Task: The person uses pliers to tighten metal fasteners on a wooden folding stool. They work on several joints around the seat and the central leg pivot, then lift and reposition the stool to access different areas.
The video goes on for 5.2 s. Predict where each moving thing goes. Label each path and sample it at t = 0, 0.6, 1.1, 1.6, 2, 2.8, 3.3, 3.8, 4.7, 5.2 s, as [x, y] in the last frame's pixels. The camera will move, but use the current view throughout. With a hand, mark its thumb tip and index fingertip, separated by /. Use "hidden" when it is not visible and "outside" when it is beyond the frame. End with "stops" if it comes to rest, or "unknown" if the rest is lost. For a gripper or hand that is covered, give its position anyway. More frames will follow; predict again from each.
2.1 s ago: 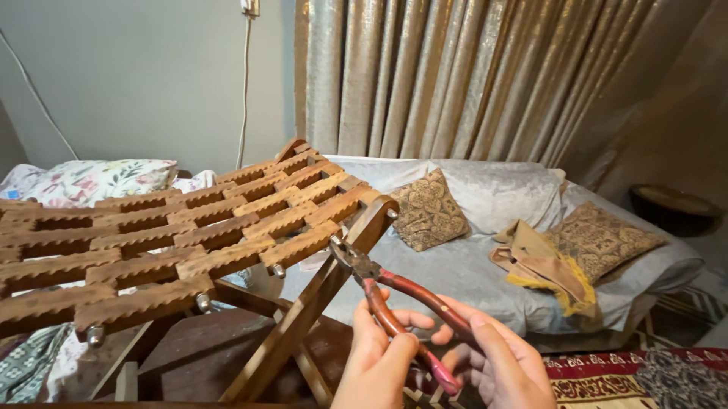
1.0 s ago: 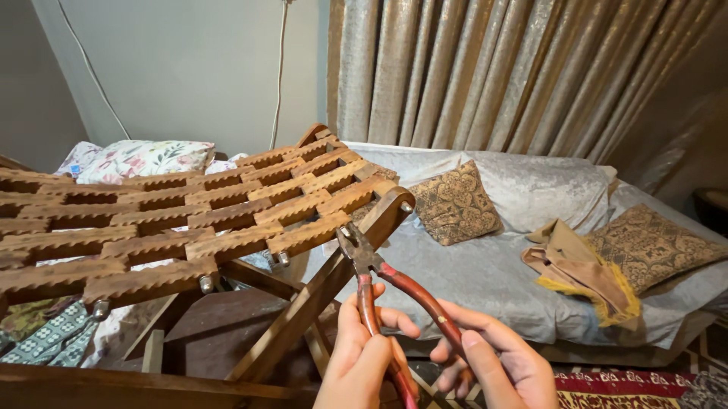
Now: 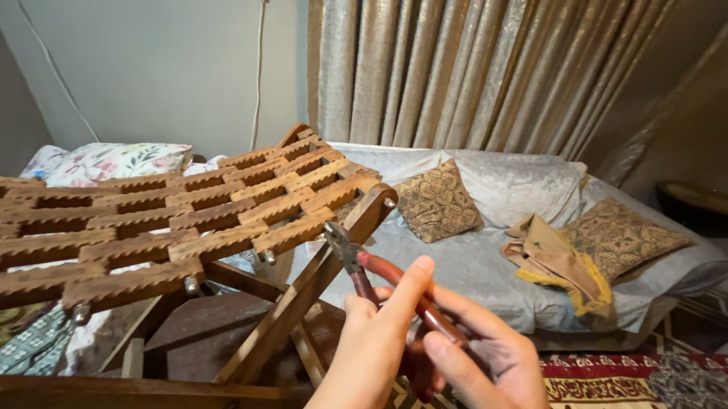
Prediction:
red-handled pliers: [375, 281] [367, 291] [378, 290] [382, 286] [375, 288] [366, 293] [380, 292] [382, 293] [378, 284] [372, 288]
left hand: [418, 266]/[419, 301] [386, 296]/[401, 303] [377, 276]/[411, 283] [417, 265]/[419, 285] [393, 266]/[406, 289] [370, 280]/[389, 289] [415, 281]/[417, 285] [418, 279]/[412, 293] [400, 283]/[401, 291] [392, 270]/[391, 284]
right hand: [436, 346]/[435, 297] [425, 365]/[414, 303] [429, 367]/[434, 300] [433, 387]/[430, 292] [431, 363]/[461, 295] [396, 399]/[415, 334] [428, 391]/[440, 297] [438, 382]/[441, 298] [460, 344]/[419, 330] [431, 380]/[436, 303]

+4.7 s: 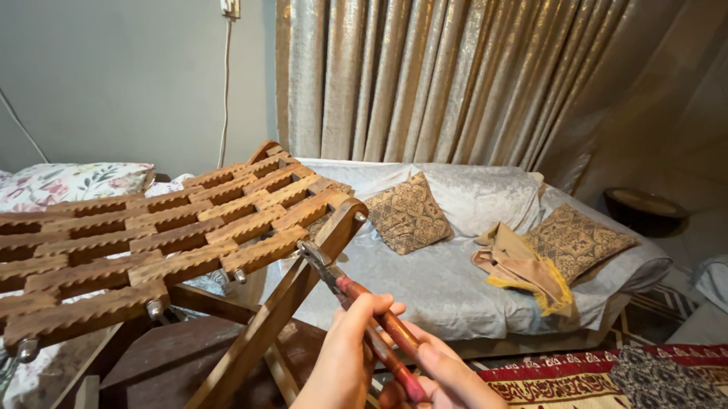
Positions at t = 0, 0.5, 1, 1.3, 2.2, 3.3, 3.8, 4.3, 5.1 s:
red-handled pliers: [354, 299] [347, 304] [347, 305] [346, 303] [355, 306] [352, 304] [352, 305] [351, 307] [348, 313]
left hand: [375, 297]/[377, 304] [366, 284]/[366, 298] [360, 296]/[375, 305] [361, 300]/[378, 300] [385, 294]/[382, 302] [368, 286]/[378, 306] [366, 300]/[391, 298] [358, 297]/[376, 308] [360, 305]/[375, 311]
right hand: [438, 353]/[397, 341] [410, 393]/[412, 314] [395, 388]/[385, 327] [401, 379]/[394, 333] [422, 381]/[405, 312] [429, 347]/[390, 350] [417, 357]/[389, 347] [414, 364]/[384, 342] [395, 381]/[382, 351]

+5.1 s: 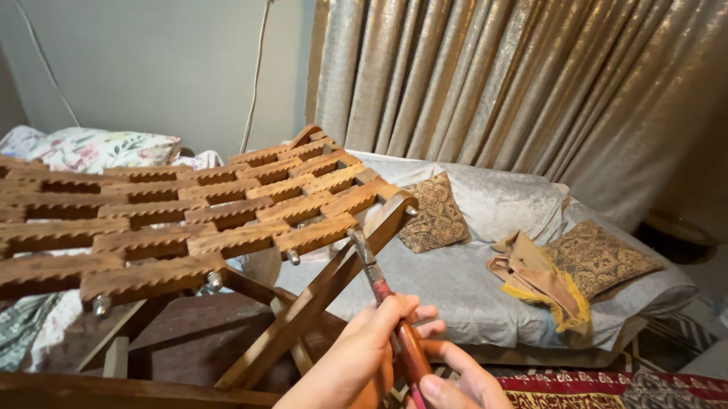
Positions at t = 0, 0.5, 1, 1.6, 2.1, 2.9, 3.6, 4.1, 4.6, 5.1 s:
red-handled pliers: [387, 302] [387, 304] [387, 312] [387, 306] [406, 293] [405, 299] [402, 295] [405, 294] [409, 293] [413, 291]
metal cap nut: [353, 233] [366, 233] [374, 235] [357, 234] stops
left hand: [408, 296]/[416, 303] [399, 309]/[415, 317] [401, 313]/[401, 328] [404, 296]/[403, 311] [421, 275]/[412, 303] [415, 283]/[413, 310] [418, 278]/[412, 304] [416, 281]/[413, 301] [432, 277]/[425, 305] [444, 267]/[443, 285]
right hand: [428, 374]/[412, 344] [422, 377]/[411, 348] [425, 368]/[403, 350] [447, 336]/[388, 365] [482, 304]/[425, 344] [477, 314]/[404, 352] [476, 314]/[418, 349] [481, 307]/[416, 344] [468, 322]/[435, 350] [424, 365]/[447, 280]

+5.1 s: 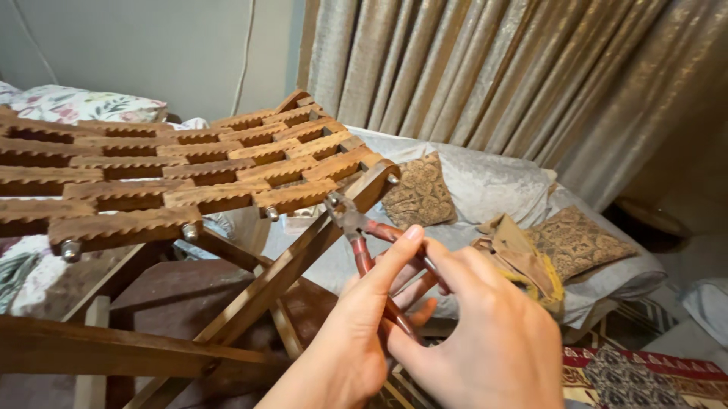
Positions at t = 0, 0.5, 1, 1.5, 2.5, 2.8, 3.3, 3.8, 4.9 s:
red-handled pliers: [381, 252] [377, 262] [427, 260] [449, 234] [462, 227] [457, 222] [444, 224] [452, 229] [482, 212]
left hand: [411, 228]/[412, 248] [387, 239]/[385, 262] [439, 276]/[432, 277] [469, 231]/[466, 232] [475, 236]/[465, 235] [470, 235]/[458, 230] [455, 232]/[443, 232] [453, 231]/[468, 219] [506, 206]/[509, 223]
right hand: [388, 322]/[415, 243] [423, 304]/[432, 251] [488, 308]/[475, 278] [507, 263]/[488, 243] [533, 257]/[505, 228] [532, 251]/[507, 226] [515, 260]/[495, 234] [523, 250]/[455, 257] [525, 221]/[506, 255]

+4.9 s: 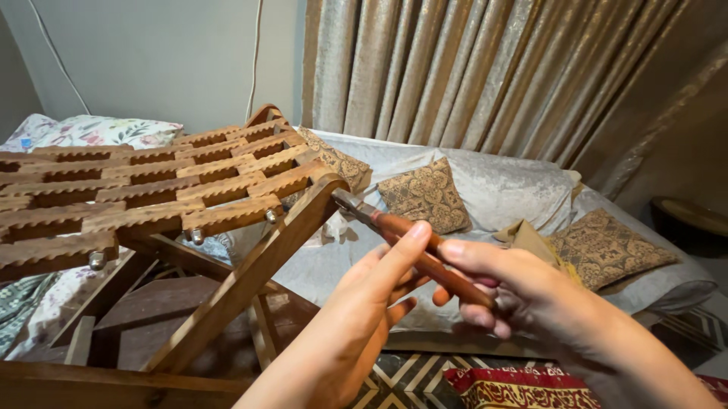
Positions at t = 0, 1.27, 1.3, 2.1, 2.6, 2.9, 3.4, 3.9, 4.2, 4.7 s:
red-handled pliers: [404, 237] [402, 237] [401, 237] [387, 247] stops
left hand: [414, 232]/[435, 250] [412, 202]/[434, 214] [409, 205]/[425, 217] [371, 201]/[429, 225] [417, 221]/[429, 231] [405, 244]/[428, 241] [407, 244]/[425, 240] [403, 236]/[415, 232] [412, 231]/[411, 234] [405, 220]/[404, 236]
right hand: [456, 248]/[443, 286] [447, 292]/[430, 224] [443, 298]/[434, 224] [408, 338]/[436, 234] [446, 327]/[411, 266] [423, 350]/[410, 280] [471, 300]/[431, 282] [438, 314]/[419, 291] [411, 336]/[431, 246] [432, 342]/[414, 242]

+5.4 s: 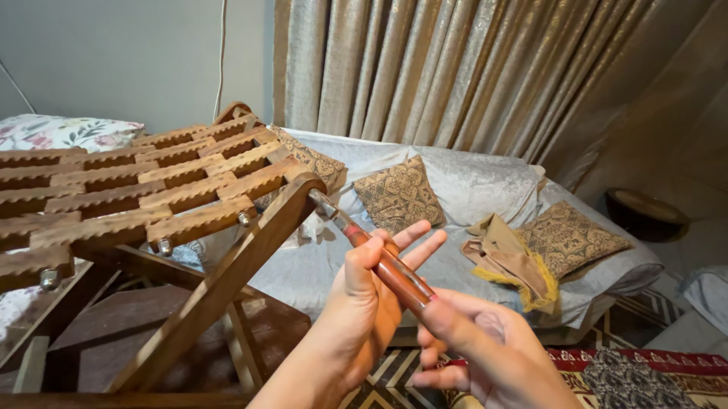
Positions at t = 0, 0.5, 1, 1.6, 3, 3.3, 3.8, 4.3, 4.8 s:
red-handled pliers: [373, 250] [376, 247] [388, 243] [365, 270] [311, 201] [304, 223] [320, 208] [327, 384] outside
wooden folding stool: [119, 247] [119, 247] [119, 247] [119, 247] [59, 288] [55, 273] [54, 270] [15, 332] [15, 332]
left hand: [370, 231]/[398, 247] [374, 234]/[390, 239] [411, 220]/[423, 229] [380, 263]/[384, 254] outside outside outside outside outside
right hand: [441, 311]/[414, 305] [418, 350]/[436, 247] [446, 320]/[433, 233] [416, 336]/[406, 280] [267, 127]/[270, 143] [280, 161]/[270, 148] [305, 163]/[320, 144] [330, 382]/[329, 356] outside

